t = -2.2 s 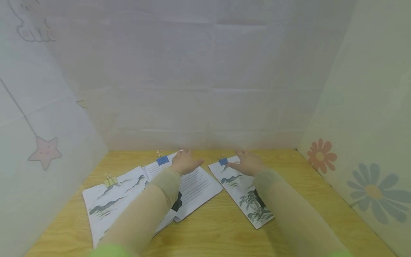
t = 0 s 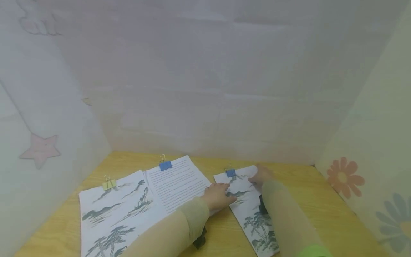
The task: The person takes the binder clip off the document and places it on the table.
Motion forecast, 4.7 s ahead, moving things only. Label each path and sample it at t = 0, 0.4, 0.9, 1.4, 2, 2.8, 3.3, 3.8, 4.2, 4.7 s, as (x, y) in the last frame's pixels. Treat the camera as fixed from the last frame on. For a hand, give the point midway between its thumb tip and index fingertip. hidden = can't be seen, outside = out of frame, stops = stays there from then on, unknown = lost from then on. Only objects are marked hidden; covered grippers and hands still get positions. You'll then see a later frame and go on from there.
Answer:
landscape-print paper stack: (254, 207) (254, 206) (256, 206) (261, 210) (266, 221) (264, 236) (245, 243) (240, 248) (241, 249) (242, 250)
blue binder clip: (231, 173) (231, 173) (233, 173) (238, 175) (244, 176) (247, 185) (228, 191) (224, 195) (224, 199) (224, 201)
left hand: (238, 193) (238, 193) (239, 193) (240, 193) (236, 188) (228, 180) (230, 178) (232, 182) (233, 186) (233, 189)
right hand: (259, 173) (263, 169) (263, 163) (265, 161) (278, 168) (289, 181) (270, 186) (267, 191) (267, 193) (268, 196)

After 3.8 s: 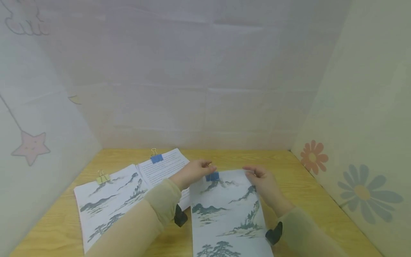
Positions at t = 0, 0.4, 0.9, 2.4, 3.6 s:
landscape-print paper stack: (228, 217) (229, 218) (230, 219) (240, 219) hidden
blue binder clip: (213, 176) (213, 179) (213, 180) (217, 171) (229, 184)
left hand: (220, 165) (220, 169) (221, 171) (221, 162) (235, 177)
right hand: (249, 171) (249, 174) (250, 175) (263, 177) unknown

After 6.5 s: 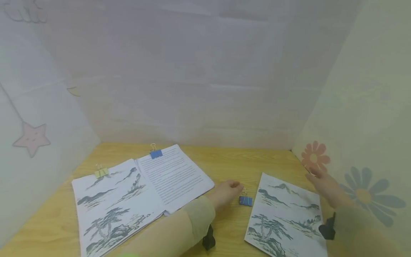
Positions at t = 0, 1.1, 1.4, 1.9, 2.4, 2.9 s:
left hand: (247, 186) (217, 175) (198, 167) (177, 159) (159, 153) unknown
right hand: (309, 166) (239, 164) (226, 165) (209, 164) (197, 162) unknown

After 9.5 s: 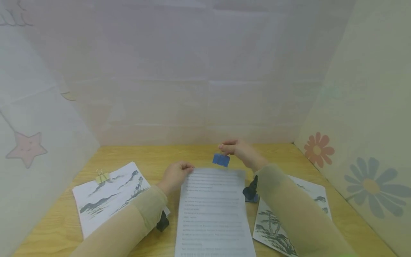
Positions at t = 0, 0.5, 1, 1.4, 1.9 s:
printed text document: (213, 214) (212, 208) (209, 203) (209, 202) hidden
blue binder clip: (221, 160) (229, 162) (233, 165) (234, 167) hidden
left hand: (197, 169) (195, 163) stops
right hand: (224, 147) (232, 149) (236, 153) (238, 155) unknown

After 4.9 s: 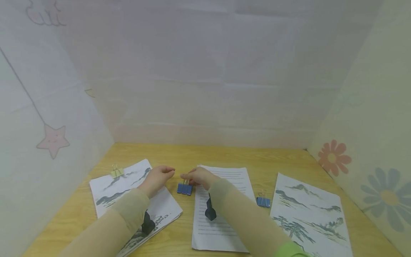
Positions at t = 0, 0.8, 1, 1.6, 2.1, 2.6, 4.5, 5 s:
landscape-print paper stack with yellow clip: (132, 200) (132, 200) (132, 200) (132, 200) (132, 200) (132, 200) (141, 209) (167, 216)
left hand: (178, 171) (173, 171) (170, 170) (151, 169) (118, 168) (102, 174) (115, 171) (147, 173)
right hand: (187, 178) (189, 173) (188, 170) (178, 166) (174, 167) (173, 167) (190, 161) (207, 158)

